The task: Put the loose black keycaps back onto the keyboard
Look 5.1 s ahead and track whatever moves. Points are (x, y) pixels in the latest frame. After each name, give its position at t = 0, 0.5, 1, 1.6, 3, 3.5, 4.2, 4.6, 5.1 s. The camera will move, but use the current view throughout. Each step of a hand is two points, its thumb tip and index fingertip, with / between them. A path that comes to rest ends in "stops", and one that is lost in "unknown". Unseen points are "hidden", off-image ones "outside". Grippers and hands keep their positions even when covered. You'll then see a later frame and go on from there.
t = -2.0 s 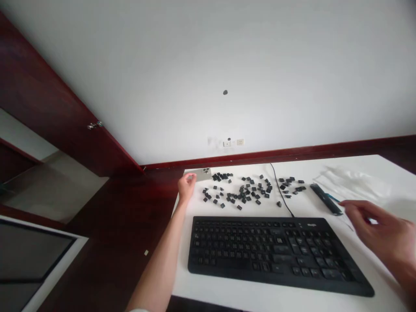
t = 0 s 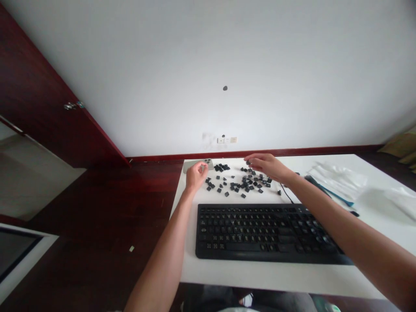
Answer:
left hand: (207, 166)/(207, 169) (236, 179)/(236, 179) (223, 170)/(225, 167) (230, 171)/(229, 170) (232, 175)/(233, 174) (236, 180)/(233, 179) (222, 168)/(222, 169) (234, 171)/(226, 175) (231, 175)/(233, 172)
right hand: (248, 159)/(243, 162) (275, 184)/(267, 182) (272, 187)/(265, 188) (273, 192)/(268, 195) (270, 191)/(264, 192) stops

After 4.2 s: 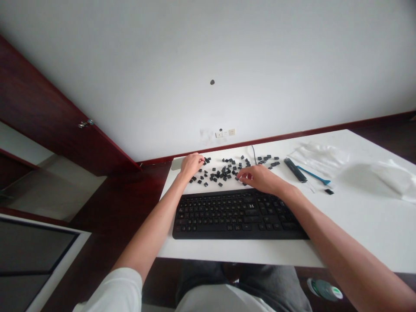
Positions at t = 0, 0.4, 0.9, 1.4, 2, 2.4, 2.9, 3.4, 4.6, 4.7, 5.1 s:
left hand: (203, 162)/(205, 163) (213, 163)/(208, 167) (211, 167)/(214, 164) (205, 166)/(205, 163) (209, 168)/(209, 169) (211, 164)/(212, 168) (206, 162)/(207, 160) (209, 165)/(210, 165) (213, 164)/(218, 164) stops

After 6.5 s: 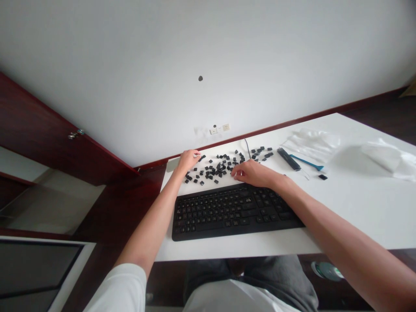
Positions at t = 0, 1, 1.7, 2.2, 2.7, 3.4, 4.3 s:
left hand: (200, 156)/(201, 155) (204, 162)/(206, 162) (201, 158)/(204, 157) (189, 166)/(192, 164) (181, 167)/(183, 167) (181, 171)/(182, 167) (189, 170)/(189, 166)
right hand: (237, 176)/(232, 178) (238, 176)/(233, 178) (237, 175)/(234, 178) (235, 174)/(233, 177) (228, 169)/(228, 170) unknown

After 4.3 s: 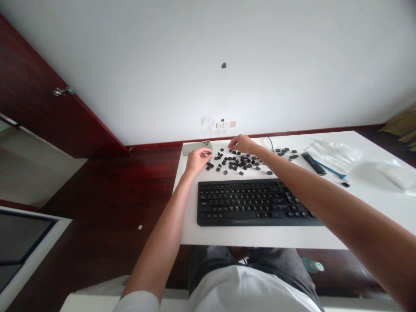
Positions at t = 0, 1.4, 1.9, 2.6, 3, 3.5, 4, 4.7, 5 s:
left hand: (212, 156)/(212, 153) (213, 158)/(214, 154) (211, 157)/(212, 153) (202, 160)/(203, 156) (204, 160)/(204, 155) (195, 156)/(200, 151) stops
right hand: (233, 148)/(229, 148) (233, 153)/(229, 155) (226, 154)/(222, 154) (228, 151)/(225, 152) (234, 145)/(231, 147) (229, 148)/(226, 148) (225, 154)/(221, 153) (223, 152)/(220, 152) (220, 159)/(217, 158)

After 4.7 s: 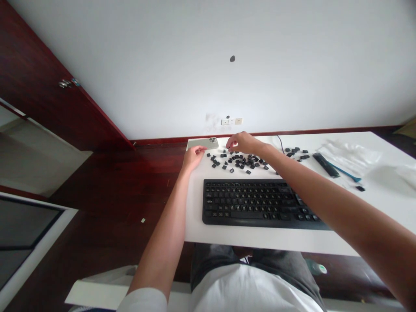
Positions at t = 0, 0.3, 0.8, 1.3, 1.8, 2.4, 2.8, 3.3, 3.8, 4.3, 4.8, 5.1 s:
black keycap: (223, 156) (223, 156) (223, 156) (223, 156) (223, 156) (221, 157) (208, 184) stops
black keycap: hidden hidden hidden (226, 153) (233, 144) (230, 146) stops
right hand: (230, 149)/(227, 149) (226, 157)/(224, 156) (229, 155)/(226, 154) (230, 156)/(223, 156) (235, 146)/(232, 146) (225, 160)/(221, 159) (211, 185)/(208, 185) (211, 184)/(211, 187) (213, 187)/(214, 191) (213, 185)/(211, 191) (236, 149)/(231, 150) (235, 145)/(231, 144)

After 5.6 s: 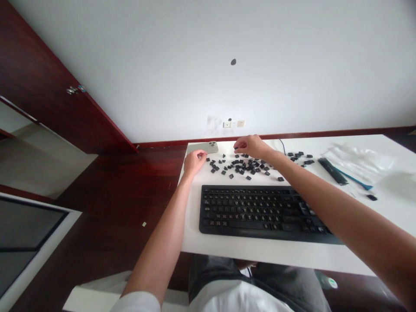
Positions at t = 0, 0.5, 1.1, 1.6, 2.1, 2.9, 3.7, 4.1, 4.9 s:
black keycap: (235, 148) (283, 147) hidden hidden hidden hidden hidden hidden hidden
left hand: (205, 156)/(207, 156) (206, 155)/(209, 155) (227, 151)/(225, 152) (224, 154)/(224, 157) (226, 152)/(226, 154) (222, 152)/(224, 150) (227, 161)/(228, 163) (230, 161)/(232, 160) (227, 159)/(229, 159)
right hand: (236, 151)/(234, 149) (285, 151)/(282, 149) (273, 177)/(265, 177) (274, 175)/(267, 174) (270, 177)/(266, 176) stops

